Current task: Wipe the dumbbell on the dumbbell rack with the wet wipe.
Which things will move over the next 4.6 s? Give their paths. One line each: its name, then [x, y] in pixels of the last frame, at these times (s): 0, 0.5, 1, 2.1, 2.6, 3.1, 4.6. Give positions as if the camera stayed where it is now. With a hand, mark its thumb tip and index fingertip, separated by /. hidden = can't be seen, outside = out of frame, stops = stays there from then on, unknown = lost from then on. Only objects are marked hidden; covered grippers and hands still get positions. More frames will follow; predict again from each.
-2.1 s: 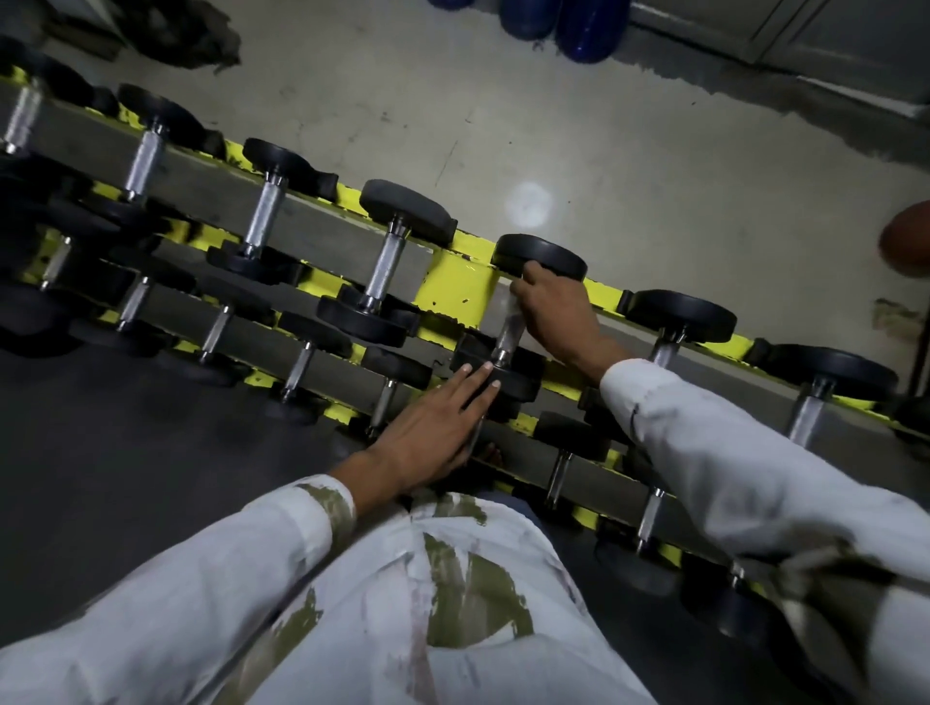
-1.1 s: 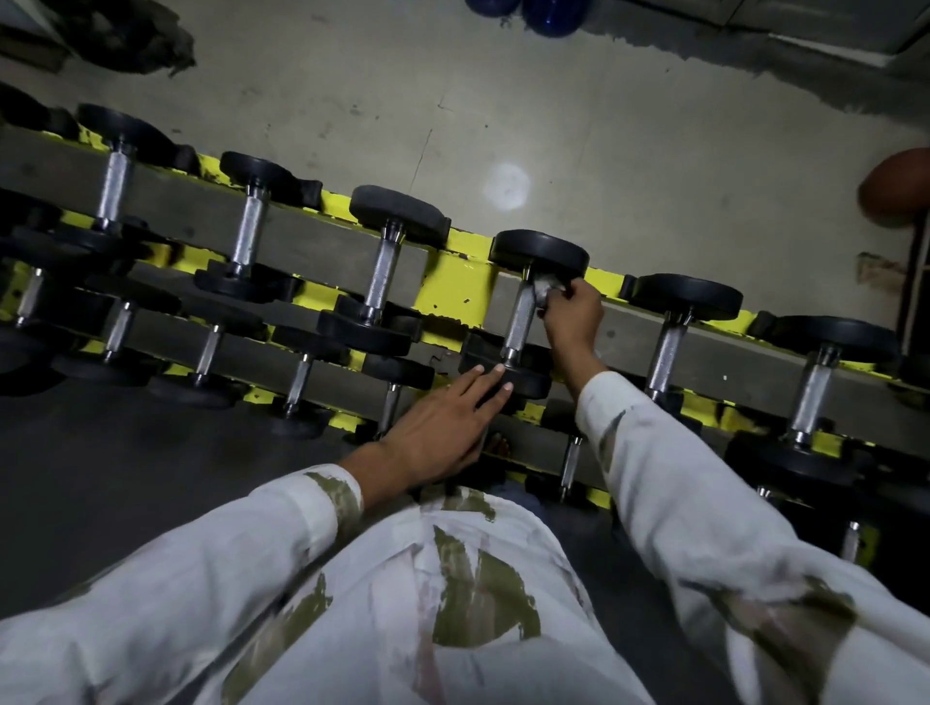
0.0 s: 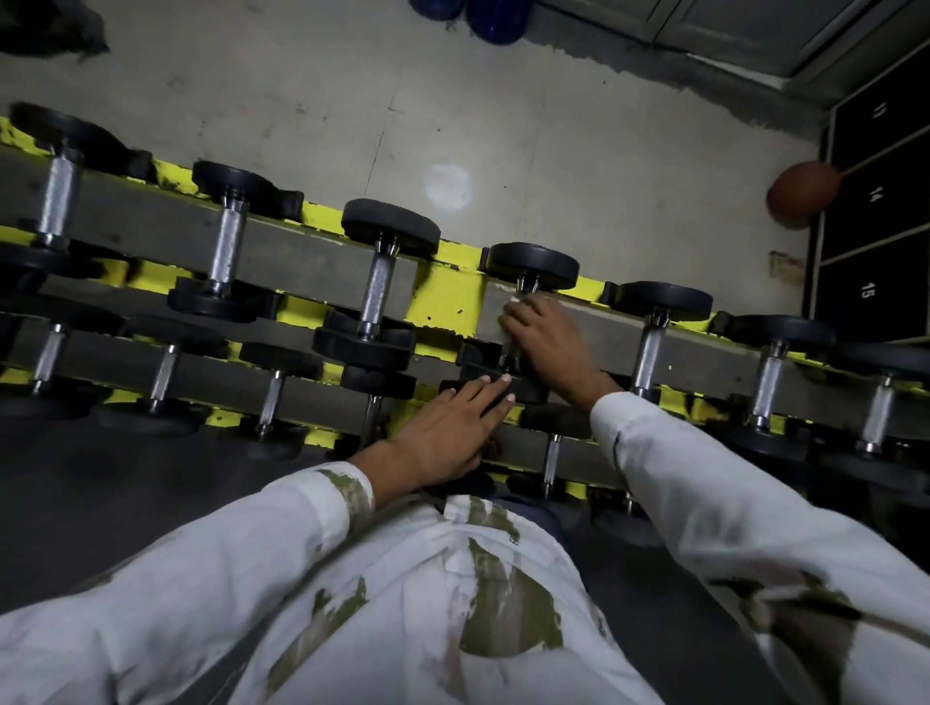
white wet wipe: [513, 304] [511, 320] [509, 336] [526, 358] [538, 298] [510, 290] hidden
left hand: [479, 447]/[510, 386] [500, 446]/[511, 386] [502, 447]/[513, 386] [503, 442]/[519, 383] [504, 444]/[517, 383] [500, 452]/[514, 386] [491, 447]/[514, 386]
right hand: [519, 334]/[509, 310] [504, 350]/[505, 343] [513, 331]/[504, 324] [532, 348]/[524, 349] [536, 301]/[537, 310] [523, 318]/[516, 304] [492, 353]/[494, 350]

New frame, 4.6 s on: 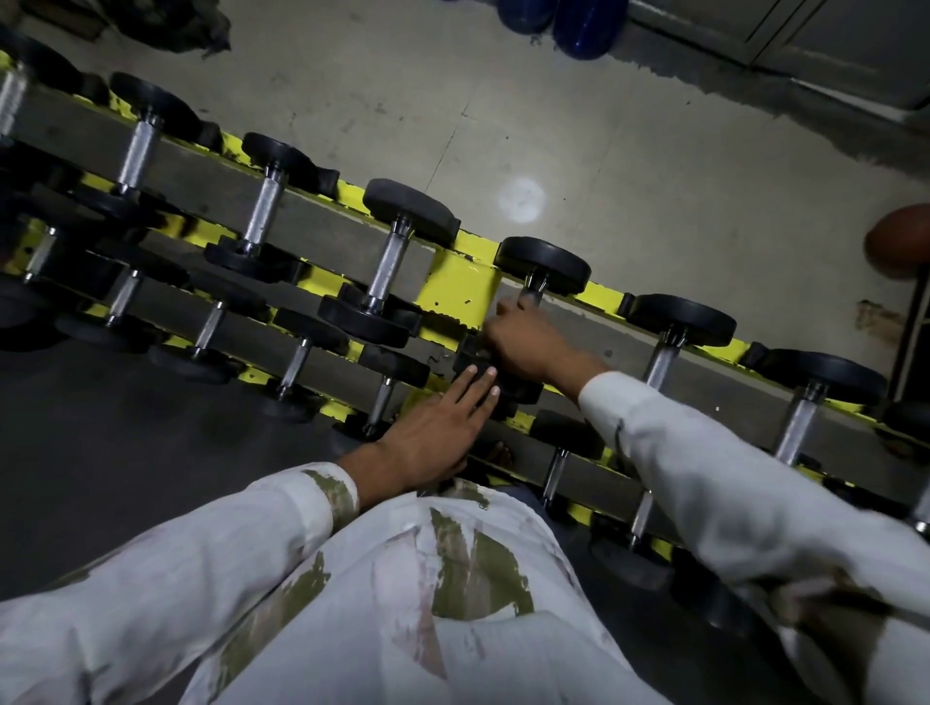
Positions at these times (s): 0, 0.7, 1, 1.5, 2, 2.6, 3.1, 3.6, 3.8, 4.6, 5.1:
white wet wipe: hidden [503, 356] [490, 349] [514, 296] [515, 295] [507, 284] [533, 293] [510, 287] hidden hidden hidden
right hand: [483, 344]/[488, 343] [514, 361]/[518, 362] [518, 363]/[503, 355] [546, 300]/[535, 286] [530, 307]/[529, 291] [528, 304]/[520, 295] [544, 300]/[546, 304] [555, 292]/[525, 282] [549, 295]/[537, 289] [519, 326]/[513, 299] [498, 338]/[501, 332]

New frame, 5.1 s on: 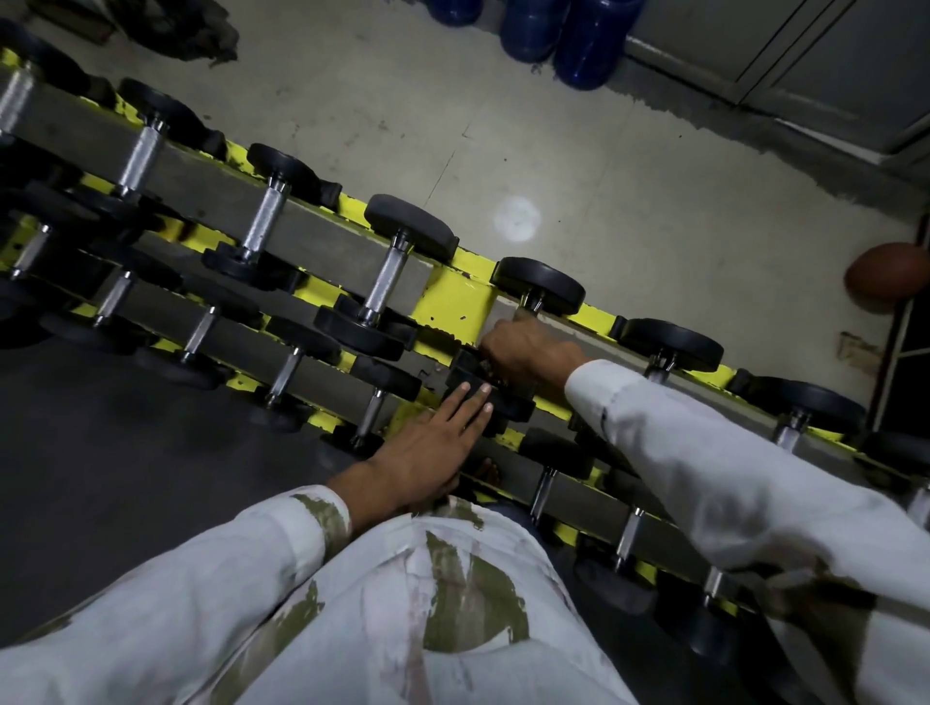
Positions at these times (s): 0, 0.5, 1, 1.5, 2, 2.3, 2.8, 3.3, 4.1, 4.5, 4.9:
white wet wipe: hidden hidden [507, 318] hidden hidden hidden [504, 341] [517, 371] [536, 318] [507, 309] [505, 323]
right hand: [492, 355]/[495, 350] [515, 345]/[513, 334] [519, 338]/[508, 327] [517, 333]/[505, 328] [505, 348]/[489, 337] [500, 355]/[491, 346] [513, 338]/[507, 328] [519, 384]/[518, 384] [536, 319]/[532, 323] [522, 334]/[519, 312] [507, 333]/[509, 325]

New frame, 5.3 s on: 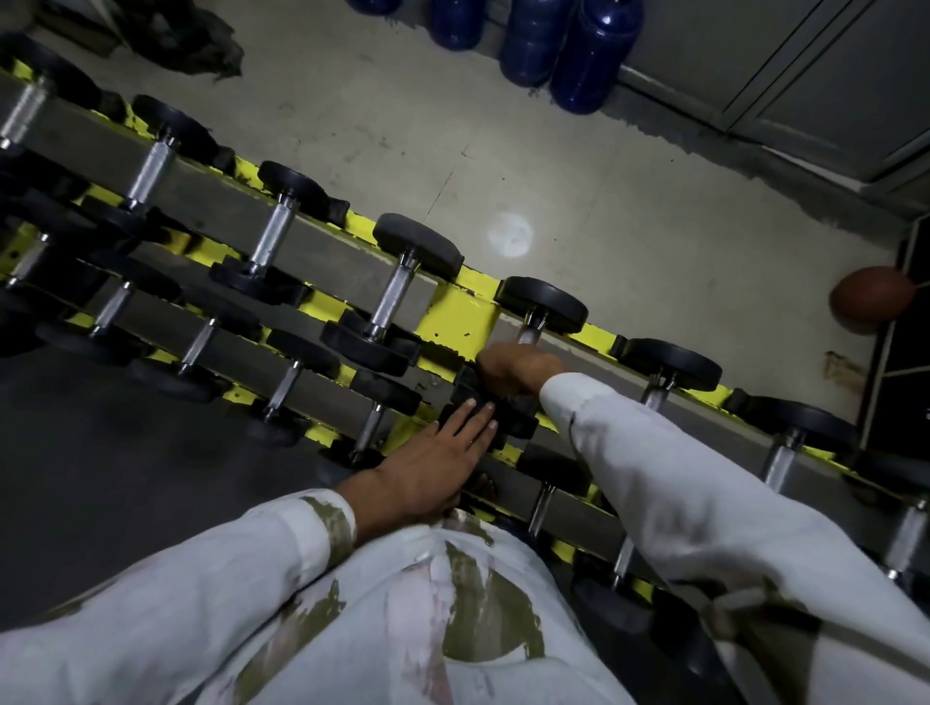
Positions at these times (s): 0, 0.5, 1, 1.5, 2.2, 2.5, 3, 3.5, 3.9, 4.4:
white wet wipe: [507, 354] [505, 372] hidden hidden hidden hidden [504, 351] [501, 361] [499, 369] [497, 380]
right hand: [492, 380]/[495, 376] [506, 388]/[512, 384] [531, 365]/[524, 348] [539, 341]/[545, 338] [500, 361]/[502, 354] [491, 384]/[492, 381] [508, 360]/[502, 353] [504, 362]/[501, 358] [490, 374]/[495, 371] [505, 394]/[510, 389]

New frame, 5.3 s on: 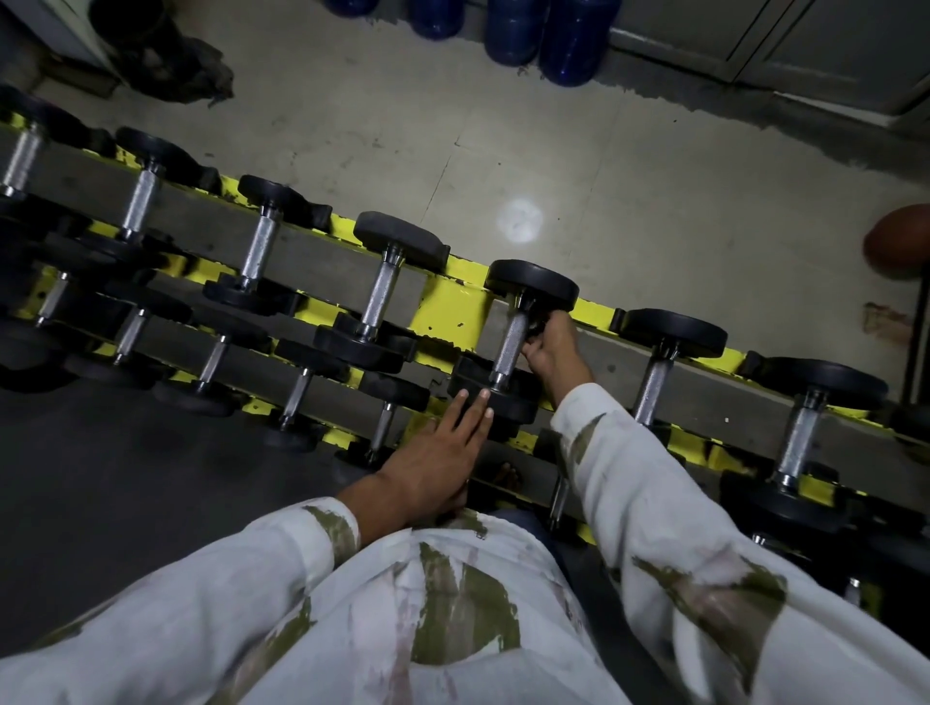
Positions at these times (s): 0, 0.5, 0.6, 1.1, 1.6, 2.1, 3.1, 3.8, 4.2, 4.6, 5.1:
white wet wipe: hidden hidden hidden [502, 379] hidden hidden hidden [515, 375] [502, 317] [530, 323] [515, 335]
left hand: [466, 479]/[487, 403] [466, 483]/[486, 404] [464, 483]/[485, 404] [470, 491]/[485, 405] [470, 495]/[486, 406] [469, 492]/[486, 404] [474, 488]/[486, 405] [471, 490]/[484, 404] [460, 469]/[485, 402] [456, 459]/[483, 401] [460, 474]/[484, 402]
right hand: [538, 316]/[534, 308] [512, 335]/[511, 326] [495, 361]/[497, 358] [513, 380]/[517, 379] [528, 336]/[523, 317] [533, 319]/[534, 315] [508, 349]/[499, 346] [523, 381]/[514, 378] [525, 318]/[503, 315] [535, 322]/[540, 324] [505, 345]/[502, 334]

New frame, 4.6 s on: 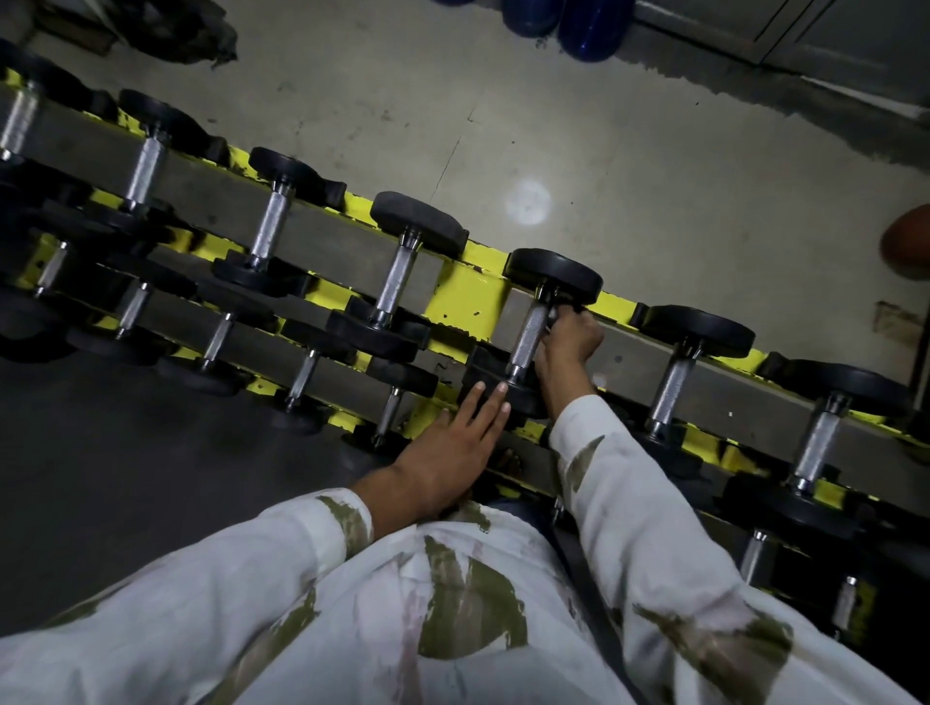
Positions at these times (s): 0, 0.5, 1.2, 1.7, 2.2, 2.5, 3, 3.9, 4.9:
white wet wipe: [551, 315] [535, 328] [511, 345] [542, 339] [553, 326] [522, 310] hidden hidden [533, 332]
left hand: [471, 453]/[502, 396] [475, 468]/[502, 396] [476, 488]/[504, 399] [482, 484]/[507, 398] [470, 473]/[505, 397] [468, 467]/[507, 395] [467, 464]/[506, 395] [475, 469]/[506, 397] [480, 474]/[506, 398]
right hand: [555, 314]/[562, 317] [523, 337]/[520, 325] [522, 362]/[525, 356] [544, 349]/[534, 331] [555, 317]/[555, 319] [536, 330]/[532, 311] [529, 314]/[529, 311] [524, 346]/[517, 343] [542, 341]/[543, 327]

